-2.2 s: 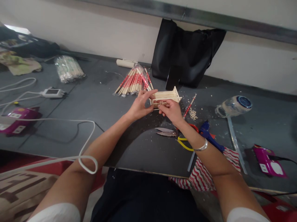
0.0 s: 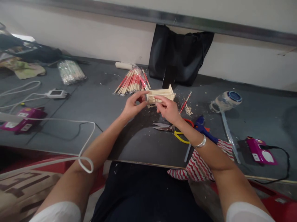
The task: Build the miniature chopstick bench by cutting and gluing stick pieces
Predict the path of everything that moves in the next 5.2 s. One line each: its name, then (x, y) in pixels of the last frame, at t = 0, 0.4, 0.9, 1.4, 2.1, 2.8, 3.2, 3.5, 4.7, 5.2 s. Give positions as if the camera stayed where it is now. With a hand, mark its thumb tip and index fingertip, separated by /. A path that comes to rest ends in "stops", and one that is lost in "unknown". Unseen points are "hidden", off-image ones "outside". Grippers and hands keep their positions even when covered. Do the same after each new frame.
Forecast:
left hand: (148, 102)/(150, 93) (147, 100)/(151, 97) (147, 88)/(148, 93) (149, 87)/(145, 95) (149, 86)/(145, 96) (148, 87)/(145, 95) stops
right hand: (156, 103)/(151, 98) (153, 102)/(150, 97) (172, 89)/(167, 89) (149, 93)/(147, 94) (148, 92)/(147, 96) (148, 92)/(146, 96) (149, 91)/(146, 96) (148, 92)/(146, 95) (160, 90)/(159, 94) (156, 90)/(155, 94)

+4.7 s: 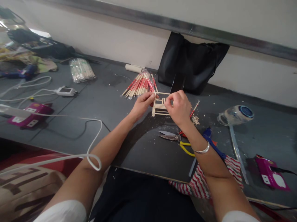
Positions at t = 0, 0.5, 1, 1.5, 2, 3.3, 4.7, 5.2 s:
left hand: (158, 95)/(158, 99) (158, 96)/(158, 100) (161, 100)/(160, 103) stops
right hand: (169, 97)/(168, 102) (166, 98)/(164, 101) (169, 97)/(168, 101) (185, 102)/(187, 111) (171, 105)/(168, 107) (162, 104)/(160, 106) (169, 102)/(164, 104) (160, 102)/(159, 108)

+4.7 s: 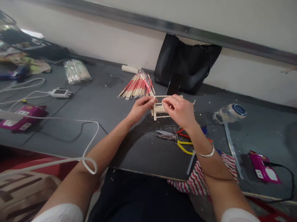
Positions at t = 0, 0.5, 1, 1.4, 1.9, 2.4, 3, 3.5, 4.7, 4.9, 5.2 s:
miniature wooden chopstick bench: (167, 108) (168, 108) (168, 108) (166, 108) (167, 108) (166, 108) (161, 103) stops
left hand: (157, 101)/(157, 103) (157, 100)/(155, 103) (158, 101)/(155, 103) (157, 100)/(156, 102) (158, 100)/(157, 102) (158, 101)/(157, 103) (150, 97)/(149, 99) (149, 100)/(149, 101) (158, 109)/(150, 126) (153, 140)/(144, 158) (140, 154)/(142, 175)
right hand: (165, 102)/(161, 104) (157, 102)/(156, 108) (157, 102)/(155, 108) (163, 99)/(159, 99) (165, 103)/(163, 106) (167, 104)/(169, 108) (188, 162)/(191, 161) (162, 118)/(164, 117) (172, 181)/(174, 184) (151, 167)/(148, 164) (133, 177)/(136, 163)

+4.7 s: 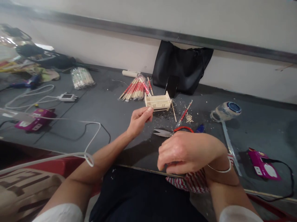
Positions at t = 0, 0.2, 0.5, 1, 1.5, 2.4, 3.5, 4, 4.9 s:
left hand: (152, 107)/(147, 123) (147, 135)/(141, 153) (135, 147)/(139, 169) (137, 116)/(141, 126) (146, 108)/(144, 113) (145, 105)/(146, 105) (151, 136)/(138, 142) (168, 129)/(161, 140) (159, 123)/(151, 130)
right hand: (165, 172)/(167, 175) (146, 159)/(143, 157) (129, 168)/(132, 156) (148, 151)/(151, 153) (146, 155)/(147, 150) (147, 152)/(147, 147) (144, 137)/(142, 136) (156, 137)/(154, 126) (158, 126)/(157, 130)

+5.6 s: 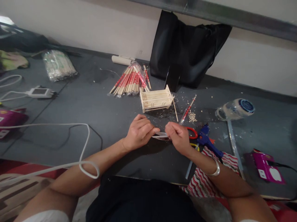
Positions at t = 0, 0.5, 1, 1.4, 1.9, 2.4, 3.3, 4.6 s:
single bare wooden chopstick: (175, 110) (175, 110) (179, 109) (176, 117) (170, 117) (177, 102) stops
left hand: (159, 129)/(150, 134) (157, 124)/(159, 122) (165, 132)/(163, 125) (159, 124)/(159, 125) (156, 120)/(156, 122) (159, 104)/(168, 87) (160, 101)/(170, 87) (161, 99)/(168, 87)
right hand: (165, 125)/(169, 138) (180, 109)/(174, 108) (172, 117)/(174, 121) (161, 124)/(166, 129) (170, 118)/(166, 117) (182, 100)/(179, 101) (178, 100)/(174, 100) (170, 101)/(168, 101)

